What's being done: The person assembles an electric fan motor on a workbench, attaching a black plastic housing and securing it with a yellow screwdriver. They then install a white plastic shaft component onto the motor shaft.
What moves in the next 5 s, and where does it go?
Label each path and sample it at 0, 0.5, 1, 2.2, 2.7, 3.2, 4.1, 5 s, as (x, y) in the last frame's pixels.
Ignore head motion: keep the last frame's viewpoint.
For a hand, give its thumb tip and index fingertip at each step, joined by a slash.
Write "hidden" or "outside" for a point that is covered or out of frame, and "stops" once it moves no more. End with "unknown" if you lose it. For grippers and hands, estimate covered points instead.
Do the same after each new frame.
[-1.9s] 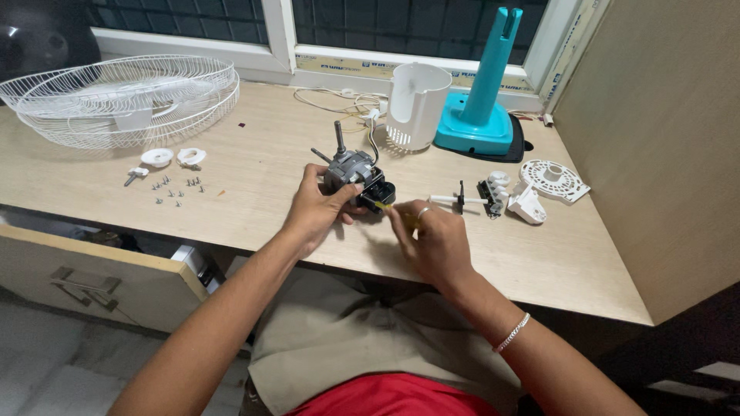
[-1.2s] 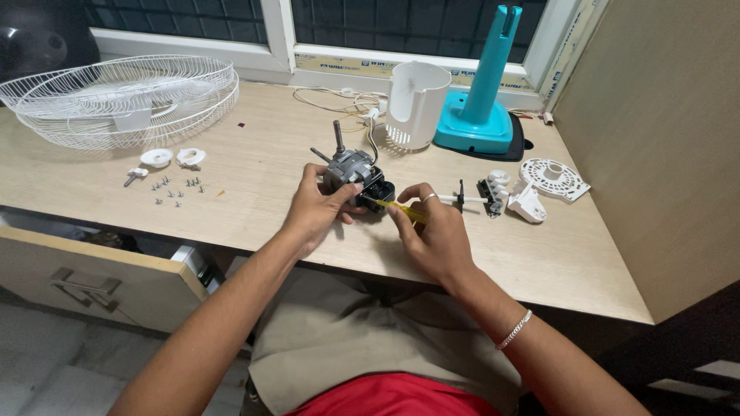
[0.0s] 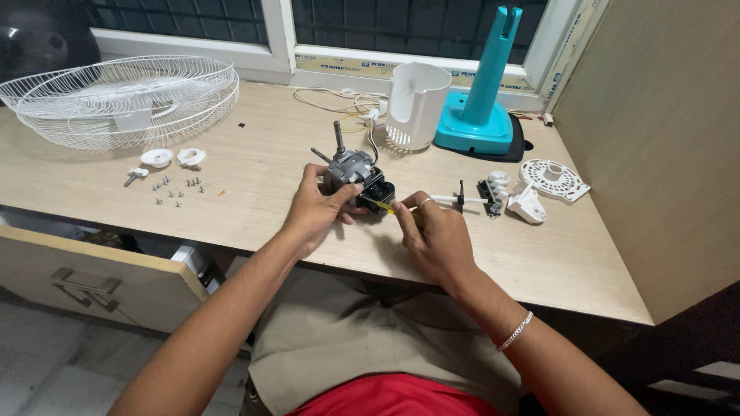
fan motor with black housing: (357, 178) (357, 179) (356, 178) (354, 178) (354, 178) (355, 177) (350, 176) (342, 173)
yellow screwdriver: (387, 207) (396, 206) (392, 206) (396, 205) (396, 204) (433, 189) (409, 208) (430, 208)
left hand: (357, 186)/(336, 173) (358, 186)/(335, 174) (358, 186)/(335, 174) (357, 185)/(333, 174) (357, 185)/(332, 172) (354, 185)/(335, 170) (334, 174)/(318, 158) (310, 161)/(306, 163)
right hand: (395, 208)/(402, 211) (390, 211)/(400, 200) (389, 212)/(397, 205) (397, 201)/(398, 205) (401, 198)/(400, 210) (444, 183)/(439, 184) (417, 228)/(414, 217) (408, 219)/(412, 210)

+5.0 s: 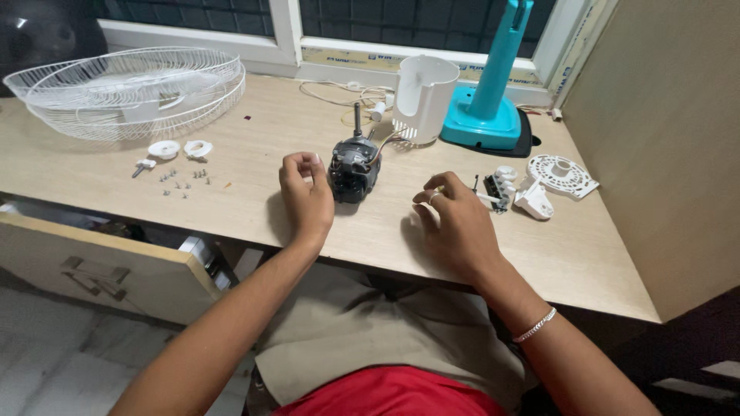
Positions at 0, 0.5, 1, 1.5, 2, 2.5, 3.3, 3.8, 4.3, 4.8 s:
fan motor with black housing: (354, 169) (354, 169) (354, 169) (354, 169) (354, 169) (354, 169) (354, 169) (358, 179) (354, 184) (357, 185)
small metal screw: hidden hidden hidden hidden (246, 187) (304, 197) (390, 212) (386, 212) (386, 207) (385, 202)
left hand: (317, 159)/(313, 160) (264, 166)/(262, 163) (201, 185)/(192, 170) (216, 191)/(215, 190) (262, 182)/(260, 182) (343, 194)/(334, 204) (352, 175)/(350, 145) (374, 218)/(349, 158) (376, 221)/(346, 165) (383, 226)/(348, 162)
right hand: (415, 217)/(419, 207) (319, 245)/(314, 236) (257, 215)/(263, 210) (269, 227)/(268, 222) (300, 222)/(299, 217) (343, 215)/(341, 194) (393, 214)/(396, 210) (390, 212)/(391, 208) (394, 208)/(390, 200) (389, 202)/(389, 196)

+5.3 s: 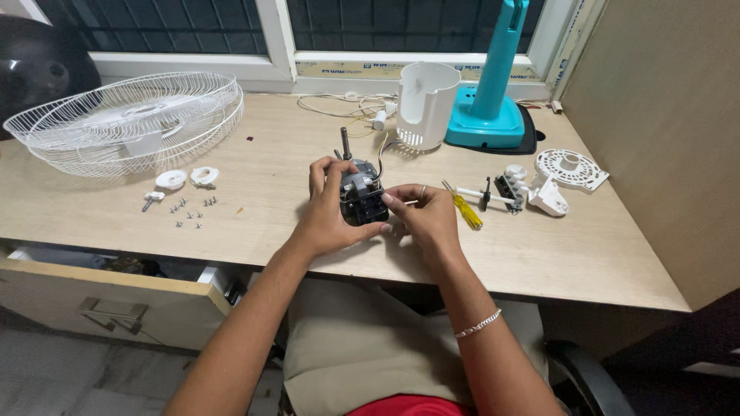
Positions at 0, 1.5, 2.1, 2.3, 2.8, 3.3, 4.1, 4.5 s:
yellow screwdriver: (465, 207) (465, 207) (465, 207) (463, 205) (450, 195) (431, 215) (418, 221) (418, 221)
right hand: (385, 197)/(385, 196) (387, 191)/(389, 187) (446, 201)/(456, 193) (454, 212)/(469, 197) (458, 207)/(455, 192) (420, 216)/(427, 203) (412, 221)/(412, 217) (409, 220)/(413, 215)

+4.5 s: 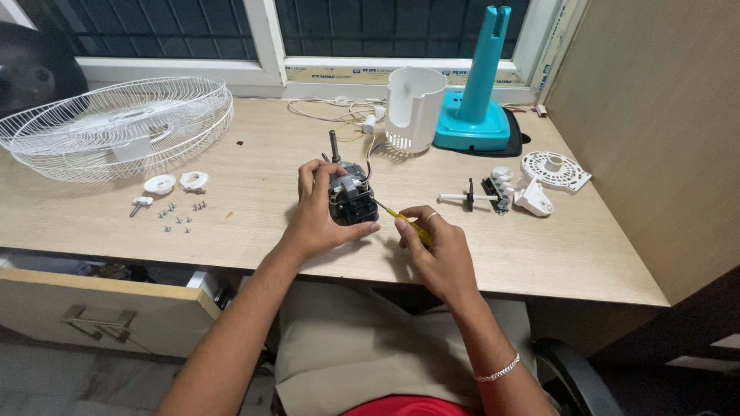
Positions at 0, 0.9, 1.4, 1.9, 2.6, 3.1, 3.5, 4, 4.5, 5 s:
yellow screwdriver: (407, 223) (402, 220) (403, 219) (401, 217) (398, 219) (398, 222) (394, 222) (396, 218) (391, 222) (389, 231)
left hand: (377, 229)/(340, 171) (377, 230)/(340, 173) (376, 228)/(340, 171) (376, 228)/(339, 169) (374, 225)/(338, 170) (373, 224)/(339, 167) (372, 225)/(339, 168) (369, 224)/(338, 168) (365, 227)/(337, 168) (363, 233)/(333, 178)
right hand: (398, 221)/(401, 217) (399, 225)/(410, 214) (396, 222)/(408, 218) (396, 217)/(407, 210) (392, 222)/(406, 212) (388, 219)/(402, 226) (395, 221)/(403, 222) (393, 226)/(401, 208) (387, 228)/(399, 214) (384, 236)/(395, 230)

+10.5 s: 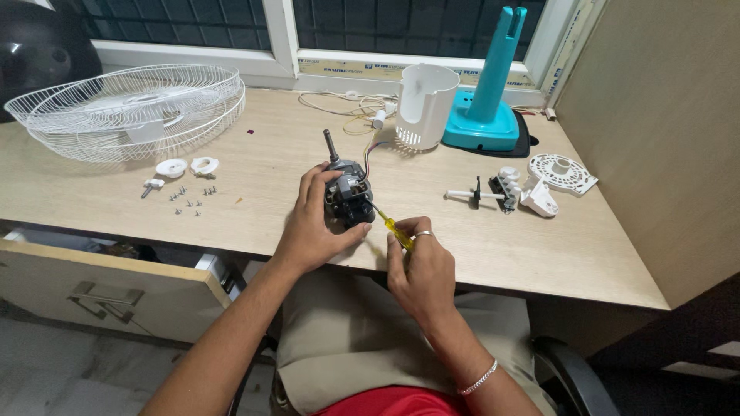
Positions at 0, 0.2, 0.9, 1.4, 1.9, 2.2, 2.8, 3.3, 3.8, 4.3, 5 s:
right hand: (393, 235)/(402, 227) (390, 232)/(400, 231) (395, 230)/(400, 238) (389, 233)/(401, 226) (381, 237)/(398, 234) (388, 231)/(401, 228) (389, 230)/(402, 226) (391, 234)/(409, 213) (390, 227)/(398, 228) stops

